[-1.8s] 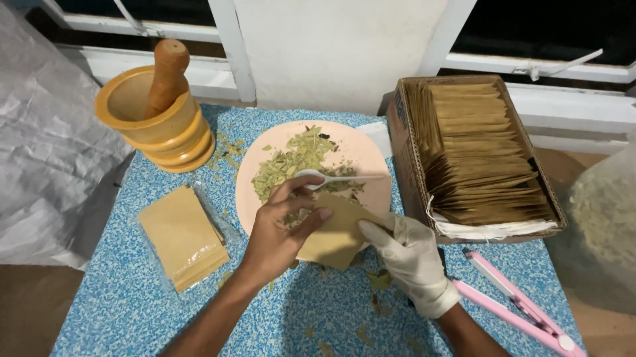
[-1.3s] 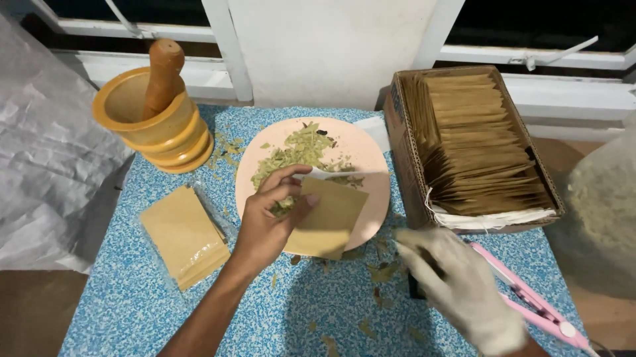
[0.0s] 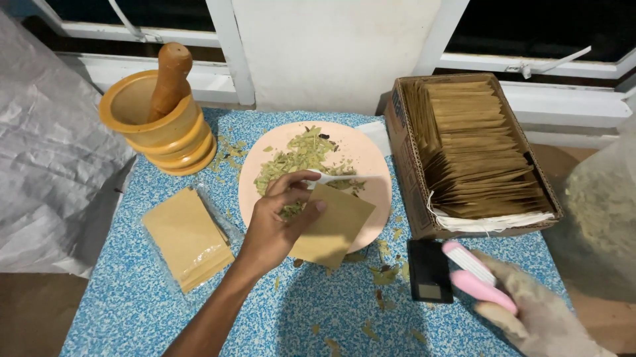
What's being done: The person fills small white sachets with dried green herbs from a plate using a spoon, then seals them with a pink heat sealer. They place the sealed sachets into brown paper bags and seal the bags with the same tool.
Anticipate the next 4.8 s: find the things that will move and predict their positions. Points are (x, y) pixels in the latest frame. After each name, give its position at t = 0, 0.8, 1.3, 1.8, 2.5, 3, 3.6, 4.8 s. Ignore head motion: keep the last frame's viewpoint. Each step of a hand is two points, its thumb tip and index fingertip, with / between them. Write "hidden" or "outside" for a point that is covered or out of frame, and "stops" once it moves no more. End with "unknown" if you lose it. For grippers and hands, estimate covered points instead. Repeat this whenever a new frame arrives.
brown paper bag: (333, 227) (330, 240) (338, 246) (341, 248) (342, 247) (343, 247) stops
pink heat sealer: (481, 281) (366, 211) (364, 218) (367, 222) (367, 221) (368, 221) (373, 224) (376, 222)
left hand: (322, 201)/(329, 200) (328, 209)/(333, 202) (338, 220)/(343, 213) (341, 224)/(348, 214) (342, 224)/(348, 216) (344, 226)/(350, 216) (347, 226)/(351, 216) (348, 228)/(348, 223)
right hand: (475, 297)/(465, 261) (356, 230)/(356, 203) (377, 221)/(346, 205) (357, 243)/(374, 211) (375, 233)/(365, 229) (360, 245)/(382, 223) (363, 246)/(387, 219) (364, 243)/(384, 224)

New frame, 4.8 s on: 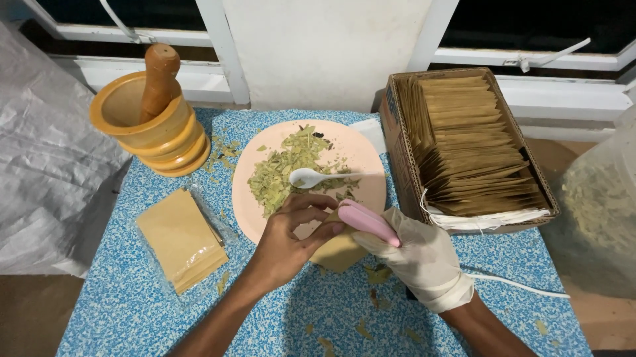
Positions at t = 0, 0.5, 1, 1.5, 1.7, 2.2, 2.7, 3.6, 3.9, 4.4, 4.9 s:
right hand: (359, 243)/(379, 224) (360, 243)/(376, 220) (359, 242)/(374, 226) (358, 243)/(384, 237) (358, 244)/(384, 233) (361, 244)/(385, 228) (360, 243)/(385, 236) (358, 242)/(386, 228) (359, 245)/(387, 233) stops

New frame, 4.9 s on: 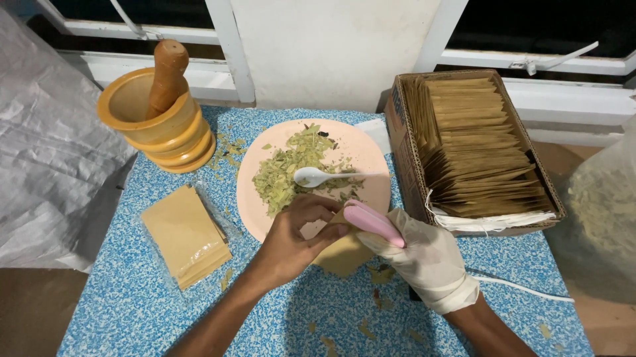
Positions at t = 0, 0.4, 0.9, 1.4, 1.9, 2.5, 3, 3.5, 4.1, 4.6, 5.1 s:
brown paper bag: (344, 247) (342, 248) (343, 248) (342, 250) (343, 247) (342, 250) (344, 248) (343, 249) (344, 243) (351, 233) (350, 234)
pink heat sealer: (374, 223) (374, 222) (373, 223) (374, 222) (373, 224) (374, 222) (374, 224) (375, 222) (380, 216) (489, 286) (491, 278)
left hand: (346, 230)/(349, 219) (347, 230)/(347, 221) (347, 231)/(349, 220) (347, 230)/(350, 221) (346, 229)/(345, 226) (346, 231)/(350, 222) (346, 230)/(348, 220) (346, 231)/(349, 220) (346, 227)/(348, 221) (339, 218)/(340, 218) (338, 217)/(338, 220)
right hand: (366, 241)/(391, 234) (364, 246)/(387, 231) (362, 243)/(389, 234) (365, 243)/(386, 231) (365, 243)/(383, 225) (368, 243)/(390, 224) (369, 241)/(386, 226) (367, 238)/(388, 234) (370, 238)/(390, 224) (477, 302)/(483, 257) (476, 297)/(502, 253)

